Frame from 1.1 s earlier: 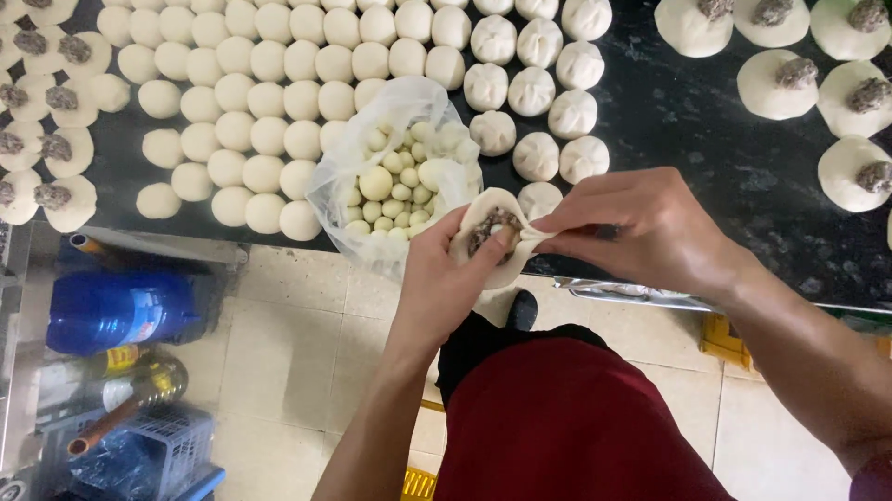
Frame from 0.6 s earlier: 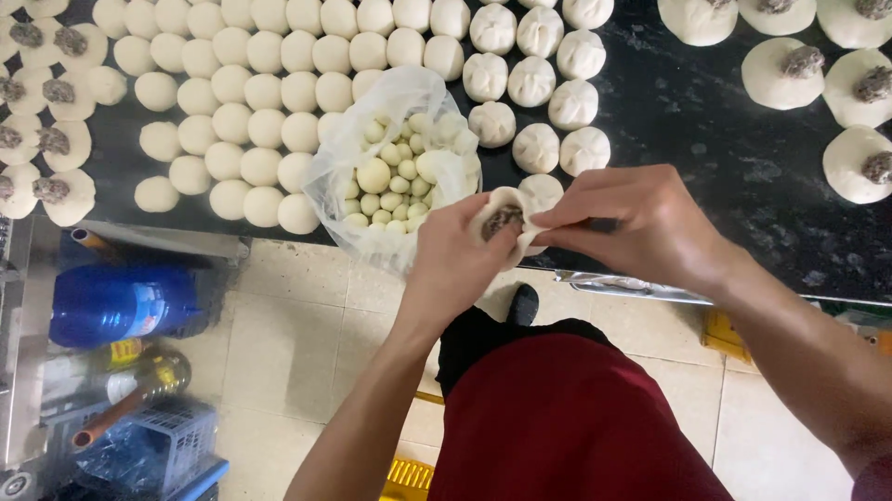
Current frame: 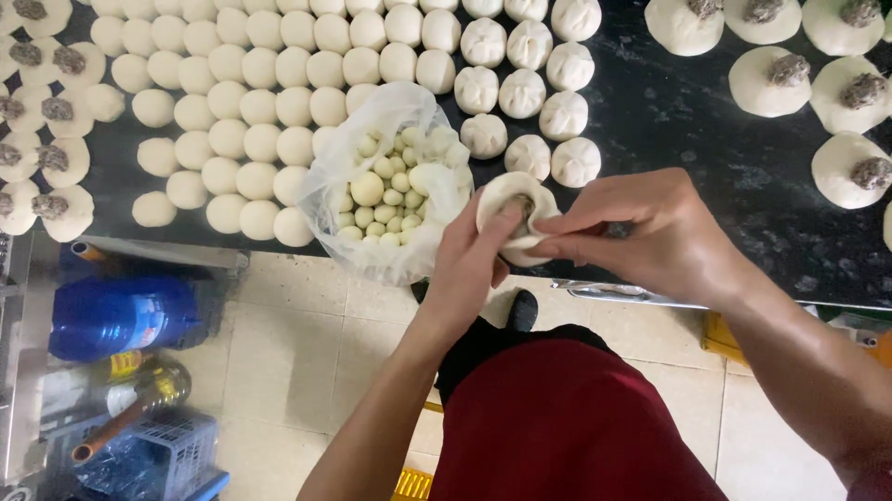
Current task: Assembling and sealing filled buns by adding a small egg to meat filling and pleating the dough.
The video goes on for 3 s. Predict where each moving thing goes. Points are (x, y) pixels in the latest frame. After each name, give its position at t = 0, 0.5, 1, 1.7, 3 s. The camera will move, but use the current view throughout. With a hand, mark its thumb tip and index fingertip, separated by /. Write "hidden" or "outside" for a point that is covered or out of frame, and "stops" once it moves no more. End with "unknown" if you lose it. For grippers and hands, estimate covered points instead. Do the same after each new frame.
meat-filled dough bun: (517, 218) (529, 225) (529, 263) (513, 221) (605, 102)
left hand: (507, 211)/(523, 200) (472, 210)/(527, 200) (522, 258)/(548, 219) (480, 181)/(536, 196) (599, 132)/(616, 145)
right hand: (557, 246)/(549, 231) (569, 228)/(564, 204) (562, 268)/(544, 248) (512, 255)/(518, 190) (605, 97)/(619, 95)

